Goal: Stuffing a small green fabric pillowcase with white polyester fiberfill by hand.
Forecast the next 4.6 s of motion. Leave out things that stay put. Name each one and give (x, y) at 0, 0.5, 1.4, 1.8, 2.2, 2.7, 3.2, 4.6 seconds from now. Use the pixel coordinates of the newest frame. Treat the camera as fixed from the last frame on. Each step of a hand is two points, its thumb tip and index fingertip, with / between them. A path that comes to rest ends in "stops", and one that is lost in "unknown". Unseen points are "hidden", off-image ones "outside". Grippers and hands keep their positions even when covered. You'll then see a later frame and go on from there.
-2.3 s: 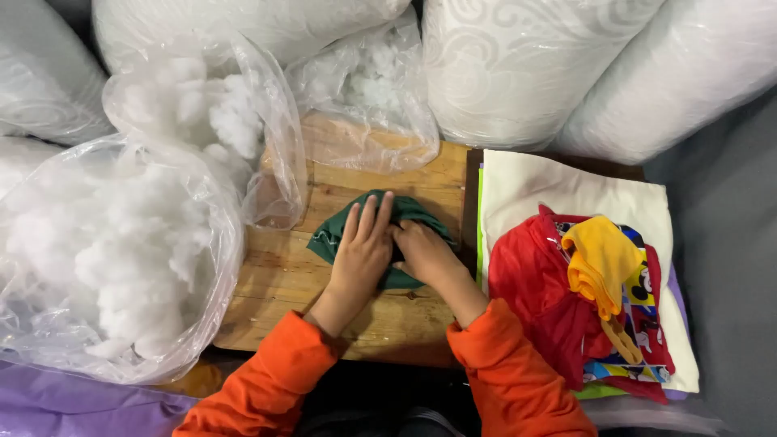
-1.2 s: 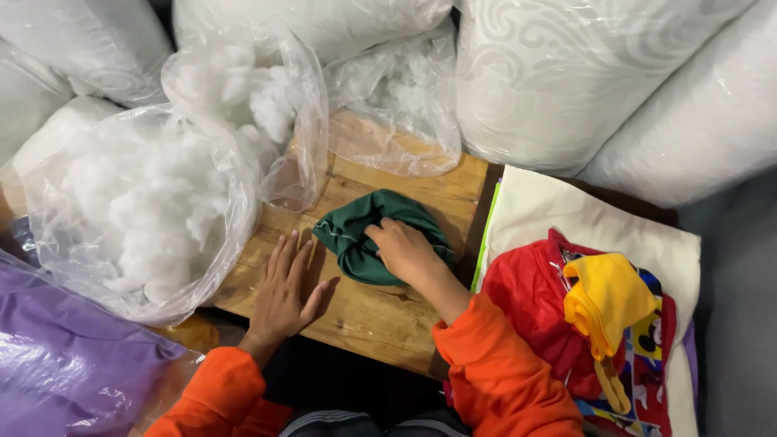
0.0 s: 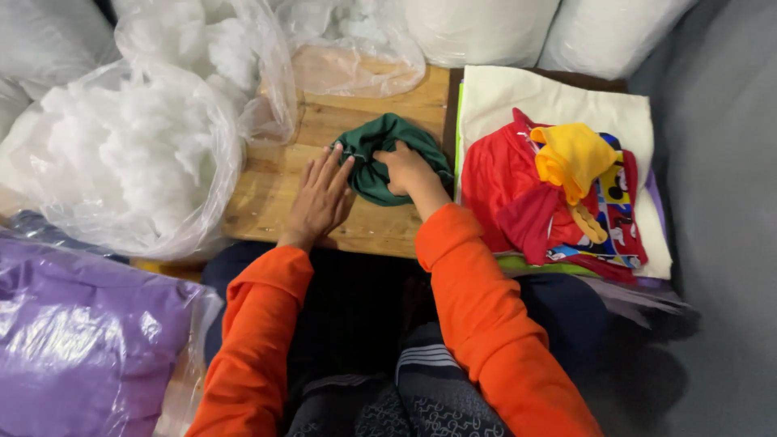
small green fabric pillowcase: (391, 160) (387, 146) (377, 123) (368, 111) (315, 92) (235, 53) stops
clump of white fiberfill: hidden hidden hidden hidden hidden hidden (166, 159) (147, 126)
left hand: (349, 190)/(354, 158) (364, 227)/(367, 228) (392, 250)/(404, 227) (358, 151)/(367, 141) (318, 129)/(319, 126) (356, 134)/(355, 120) (352, 109)/(339, 75) (150, 146)/(132, 105)
right hand: (392, 181)/(373, 153) (385, 176)/(369, 145) (376, 170)/(361, 143) (376, 144)/(378, 143) (354, 160)/(359, 132) (163, 117)/(137, 84) (193, 158)/(167, 159) (141, 135)/(109, 87)

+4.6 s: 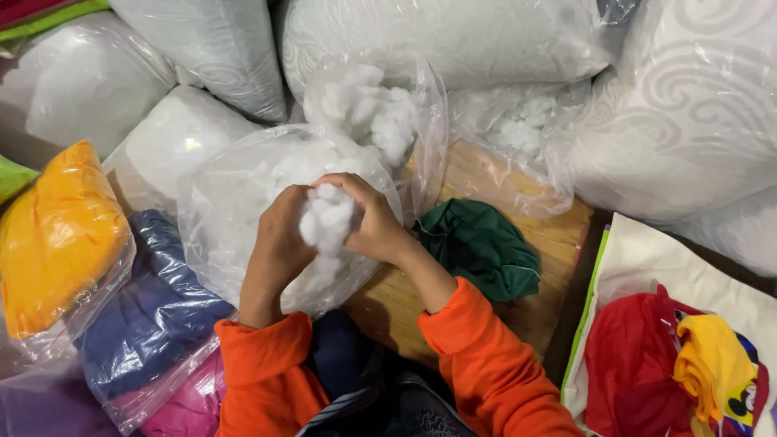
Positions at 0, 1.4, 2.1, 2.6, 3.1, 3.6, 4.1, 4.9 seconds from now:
small green fabric pillowcase: (477, 249) (477, 249) (486, 283) (490, 272) (495, 279) (510, 270) (500, 274) (500, 268)
clump of white fiberfill: (327, 220) (483, 215) (497, 288) (500, 285) (524, 294) (529, 279) (514, 276) (508, 267)
left hand: (315, 230)/(319, 194) (292, 254)/(291, 204) (469, 272)/(464, 278) (467, 276)/(465, 267) (484, 280)/(489, 280) (488, 279)/(468, 273) (469, 306)/(467, 266) (477, 304)/(463, 275)
right hand: (321, 231)/(313, 182) (491, 221)/(487, 192) (519, 296)/(501, 273) (500, 295)/(505, 295) (530, 314)/(532, 311) (512, 329)/(539, 301) (502, 331)/(504, 289) (509, 298)/(508, 283)

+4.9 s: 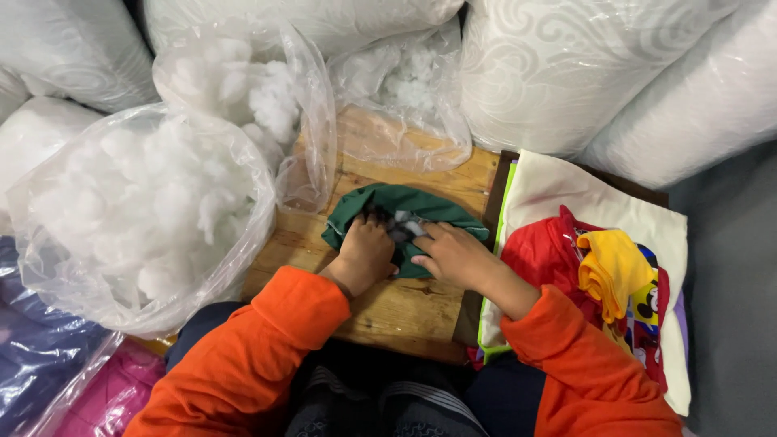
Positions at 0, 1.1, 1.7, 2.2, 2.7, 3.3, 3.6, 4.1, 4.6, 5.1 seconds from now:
small green fabric pillowcase: (403, 228) (398, 229) (398, 229) (398, 229) (398, 229) (398, 229) (406, 229) (420, 235) (424, 223) (415, 236)
clump of white fiberfill: (406, 225) (351, 231) (351, 231) (351, 231) (351, 231) hidden hidden hidden hidden hidden
clump of white fiberfill: hidden (148, 188) (223, 179) (204, 194) (305, 177) (422, 206) (407, 232) (419, 241) (427, 221) (433, 238)
left hand: (396, 271)/(379, 245) (181, 209)/(156, 185) (152, 251)/(131, 223) (166, 206)/(167, 148) (222, 241)/(147, 153) (412, 218)/(416, 182) (374, 223)/(387, 221) (398, 223)/(406, 216) (404, 219)/(403, 205) (398, 235)/(397, 247)
right hand: (414, 256)/(415, 242) (185, 212)/(125, 168) (220, 176)/(208, 170) (200, 194)/(202, 184) (315, 169)/(331, 158) (411, 225)/(419, 199) (432, 239)/(418, 234) (424, 247)/(424, 234) (435, 243)/(445, 242) (450, 269)/(427, 225)

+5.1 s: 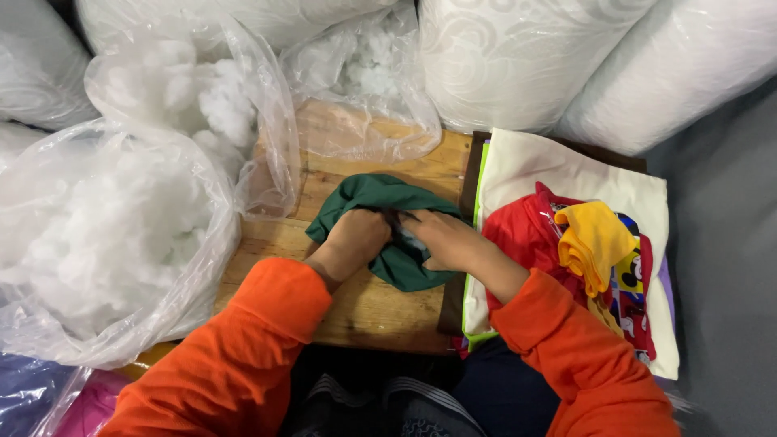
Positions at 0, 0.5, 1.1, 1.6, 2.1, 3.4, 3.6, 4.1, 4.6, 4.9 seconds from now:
small green fabric pillowcase: (388, 231) (383, 222) (384, 228) (390, 214) (405, 227) (392, 219) (385, 221) (383, 228) stops
clump of white fiberfill: (407, 231) (394, 225) (396, 238) (406, 213) (399, 221) (394, 221) (394, 220) (385, 220) (375, 220) (375, 220)
clump of white fiberfill: hidden hidden hidden hidden hidden hidden hidden hidden (144, 240) (170, 237)
left hand: (372, 231)/(373, 244) (365, 234)/(372, 215) (375, 227)/(373, 222) (388, 230)/(362, 231) (379, 235)/(361, 231) (372, 242)/(367, 206) (369, 238)/(370, 213) (294, 223)/(284, 184) (185, 266)/(87, 204) (176, 256)/(151, 226)
right hand: (425, 263)/(398, 219) (415, 234)/(405, 235) (405, 262)/(389, 233) (394, 249)/(423, 246) (415, 227)/(418, 226) (393, 275)/(416, 253) (393, 268)/(404, 239) (288, 267)/(283, 241) (165, 263)/(144, 247) (155, 253)/(141, 244)

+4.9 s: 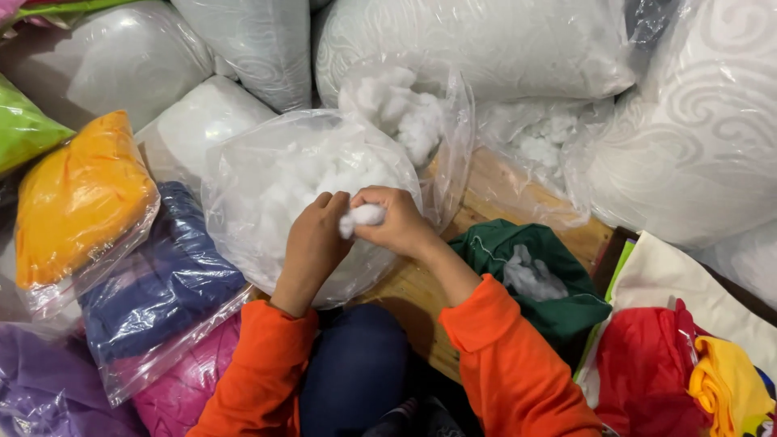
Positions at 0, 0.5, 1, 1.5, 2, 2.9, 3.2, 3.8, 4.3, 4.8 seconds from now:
small green fabric pillowcase: (528, 283) (528, 283) (528, 283) (528, 283) (528, 283) (513, 279) (513, 281) (544, 287) (530, 286) (553, 284)
clump of white fiberfill: (362, 218) (418, 192) (605, 276) (586, 267) (579, 278) (542, 282) (513, 276) (539, 282) (545, 275) (548, 278)
left hand: (347, 235)/(346, 204) (333, 238)/(346, 218) (533, 287)/(605, 214) (452, 223)/(455, 210) (575, 293)/(618, 230) (513, 281)/(533, 243) (486, 260)/(504, 255) (510, 274)/(503, 273) (503, 288)/(512, 285) (515, 297)/(534, 283)
right hand: (356, 228)/(350, 216) (429, 203)/(446, 188) (620, 288)/(639, 274) (594, 280)/(603, 262) (576, 274)/(581, 253) (570, 304)/(564, 273) (533, 293)/(535, 285) (572, 303)/(569, 290) (514, 326)/(518, 299) (557, 297)/(555, 301)

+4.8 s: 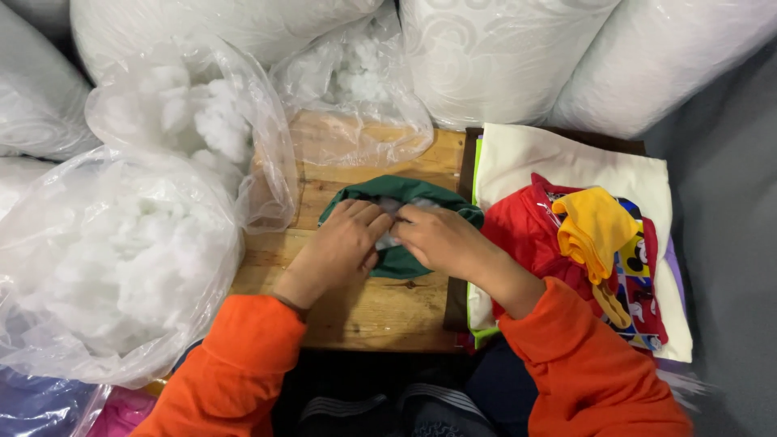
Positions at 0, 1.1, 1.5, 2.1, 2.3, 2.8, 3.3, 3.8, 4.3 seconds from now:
small green fabric pillowcase: (398, 225) (384, 236) (383, 228) (382, 237) (378, 231) (389, 219) (402, 220) (405, 239) (391, 237)
clump of white fiberfill: (391, 221) (385, 224) (385, 222) (390, 227) (388, 232) (401, 207) (409, 210) (389, 229) (368, 248)
left hand: (374, 252)/(383, 230) (379, 246)/(382, 248) (373, 243)/(366, 229) (391, 250)/(384, 242) (379, 227)/(377, 223) (370, 230)/(369, 212) (368, 218)/(383, 200) (350, 226)/(360, 211) (339, 230)/(353, 189)
right hand: (400, 237)/(405, 239) (405, 261)/(405, 252) (385, 274)/(378, 243) (400, 284)/(407, 250) (388, 281)/(387, 237) (380, 292)/(370, 243) (365, 300)/(375, 245) (367, 279)/(360, 229) (363, 282)/(370, 242)

